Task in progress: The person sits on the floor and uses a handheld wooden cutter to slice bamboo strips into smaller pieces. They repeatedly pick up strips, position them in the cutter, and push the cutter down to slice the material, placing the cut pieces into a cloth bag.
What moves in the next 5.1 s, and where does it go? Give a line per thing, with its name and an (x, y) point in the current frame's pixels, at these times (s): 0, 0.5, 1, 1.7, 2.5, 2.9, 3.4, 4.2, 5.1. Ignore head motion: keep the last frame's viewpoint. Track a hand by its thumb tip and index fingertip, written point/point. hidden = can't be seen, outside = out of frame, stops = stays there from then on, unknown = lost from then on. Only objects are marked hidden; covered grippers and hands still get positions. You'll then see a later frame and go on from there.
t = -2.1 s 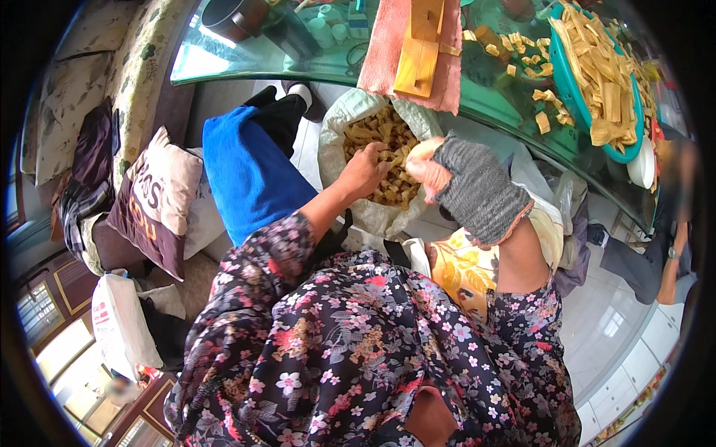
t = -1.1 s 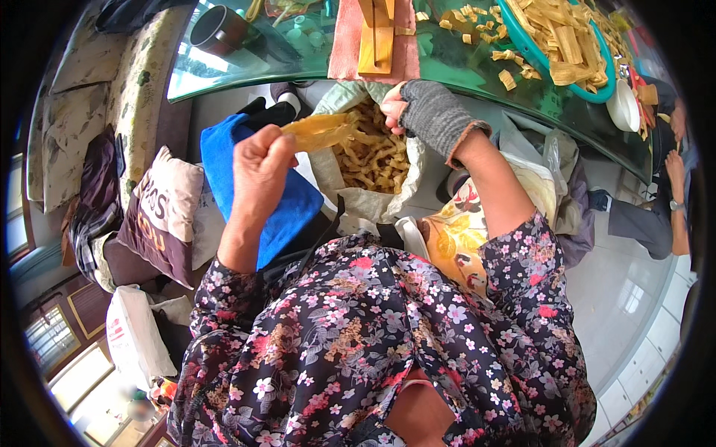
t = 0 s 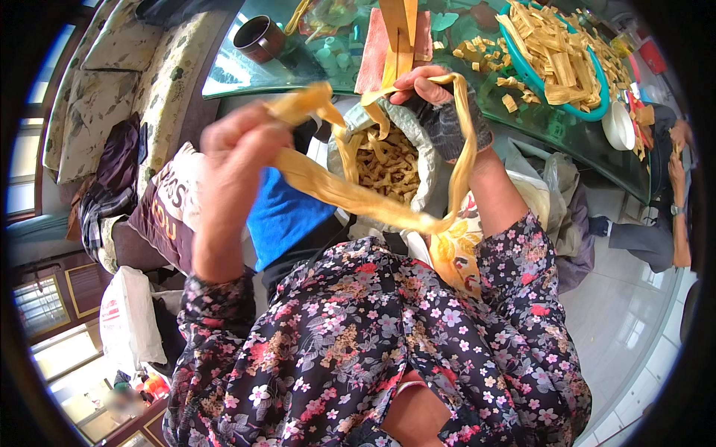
long pale yellow strip: (375, 208) (356, 183) (300, 142) (375, 137) (382, 136) (380, 133) (377, 118) (390, 103) (370, 116)
left hand: (279, 132)/(287, 142) (335, 115)/(361, 113) (200, 98)/(223, 95) (371, 126)/(376, 138) (384, 151)/(395, 152) (360, 132)/(370, 112) (364, 125)/(373, 113) (347, 107)/(347, 110) (361, 111)/(356, 104)
right hand: (421, 79)/(407, 84) (367, 198)/(361, 197) (385, 163)/(393, 147) (390, 116)/(391, 106) (386, 121)/(387, 116) (384, 112)/(381, 123) (381, 127)/(380, 114) (447, 70)/(421, 92) (373, 124)/(377, 120)

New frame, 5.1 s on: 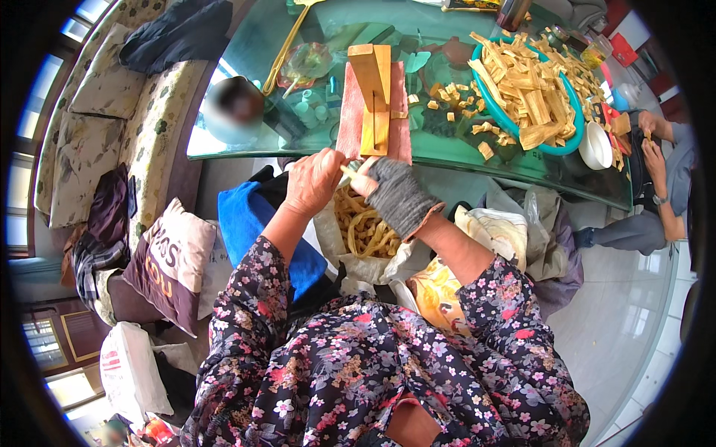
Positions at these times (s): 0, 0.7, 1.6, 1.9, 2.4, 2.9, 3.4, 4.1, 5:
long pale yellow strip: (354, 173) (378, 120) (354, 185) (371, 167) (358, 168) (359, 161) (382, 162) (355, 175) (427, 231)
left hand: (345, 168)/(340, 162) (363, 118)/(362, 123) (362, 172)/(375, 172) (350, 182)/(364, 166) (351, 165)/(360, 163) (352, 164)/(355, 159) (348, 171)/(347, 174) (343, 173)/(343, 167) (357, 129)/(353, 130)
right hand: (357, 183)/(360, 178) (390, 122)/(395, 125) (360, 180)/(359, 175) (371, 157)/(370, 162) (366, 178)/(366, 168) (368, 159)/(362, 165) (417, 119)/(410, 136) (355, 176)/(363, 172) (389, 127)/(401, 129)

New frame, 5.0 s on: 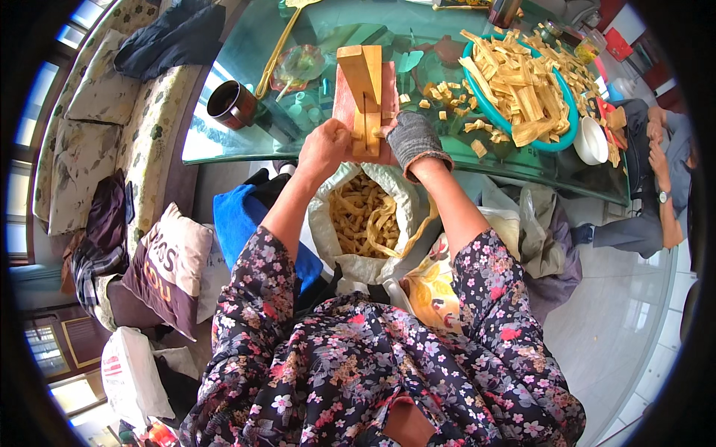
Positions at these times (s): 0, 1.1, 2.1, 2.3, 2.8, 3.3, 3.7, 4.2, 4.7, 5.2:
long pale yellow strip: (418, 229) (358, 180) (344, 166) (353, 159) (351, 167) (344, 178) (365, 130) (370, 123) (346, 165) (356, 173)
left hand: (346, 131)/(343, 132) (341, 192)/(355, 176) (339, 167)/(338, 165) (353, 168)/(352, 168) (337, 181)/(329, 154) (328, 177)/(334, 164) (339, 131)/(348, 127) (350, 121)/(351, 128) (370, 192)/(372, 182) (362, 188)/(372, 188)
right hand: (378, 128)/(390, 130) (350, 175)/(351, 161) (348, 171)/(350, 175) (366, 144)/(363, 156) (370, 148)/(378, 158) (344, 188)/(344, 184) (372, 137)/(379, 139) (378, 123)/(387, 126) (355, 179)/(348, 168) (357, 174)/(356, 165)

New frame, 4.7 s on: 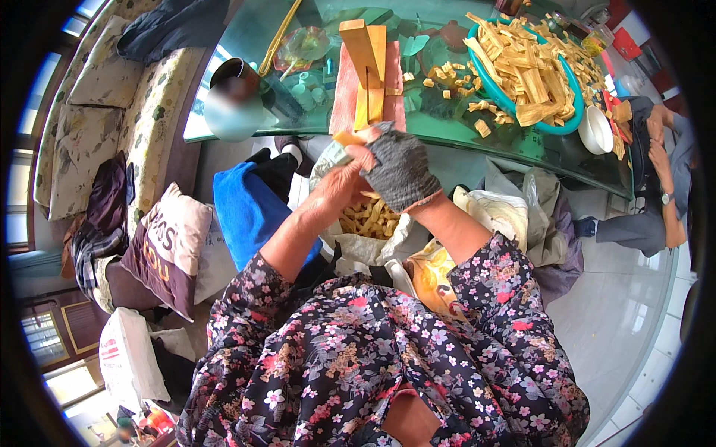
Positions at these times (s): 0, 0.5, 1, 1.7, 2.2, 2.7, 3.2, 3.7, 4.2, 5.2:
long pale yellow strip: (349, 141) (359, 149) (362, 156) (351, 147) (362, 130) (354, 136) (350, 147) (368, 106) (403, 175) (323, 144)
left hand: (373, 169)/(376, 160) (365, 164)/(376, 166) (345, 156)/(353, 131) (342, 140)/(349, 134) (358, 137)/(358, 128) (327, 153)/(319, 138) (342, 161)/(338, 154) (350, 107)/(357, 105) (352, 102)/(350, 107) (354, 134)/(358, 143)
right hand: (357, 155)/(351, 143) (360, 148)/(359, 140) (361, 152)/(345, 149) (359, 147)/(356, 150) (380, 113)/(375, 133) (385, 110)/(391, 124) (349, 156)/(358, 147) (379, 109)/(391, 107) (386, 104)/(398, 111) (341, 168)/(343, 157)

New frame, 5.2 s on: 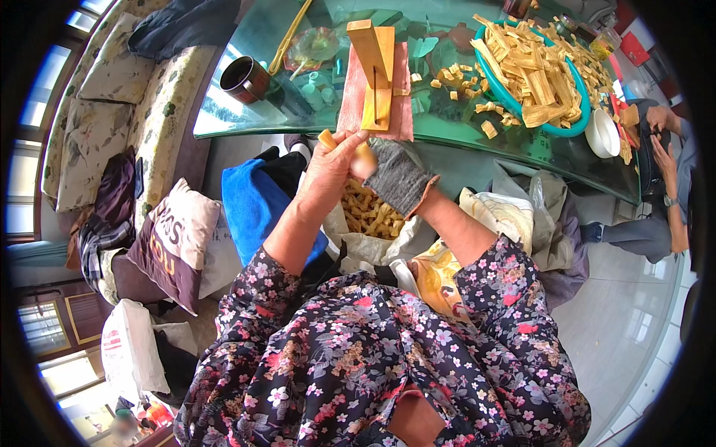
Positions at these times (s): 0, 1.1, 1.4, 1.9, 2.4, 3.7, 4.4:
long pale yellow strip: (331, 142) (358, 157) (371, 150) (362, 139) (365, 139) (395, 152) (372, 153)
left hand: (361, 133)/(366, 142) (359, 155)/(374, 155) (356, 159)/(367, 152) (353, 142)/(363, 122) (362, 140)/(382, 136) (392, 165)/(378, 160) (368, 175)/(364, 162)
right hand: (349, 166)/(350, 155) (353, 149)/(355, 145) (361, 144)/(365, 134) (360, 151)/(369, 135) (378, 143)/(374, 134) (391, 105)/(395, 116) (363, 143)/(377, 145)

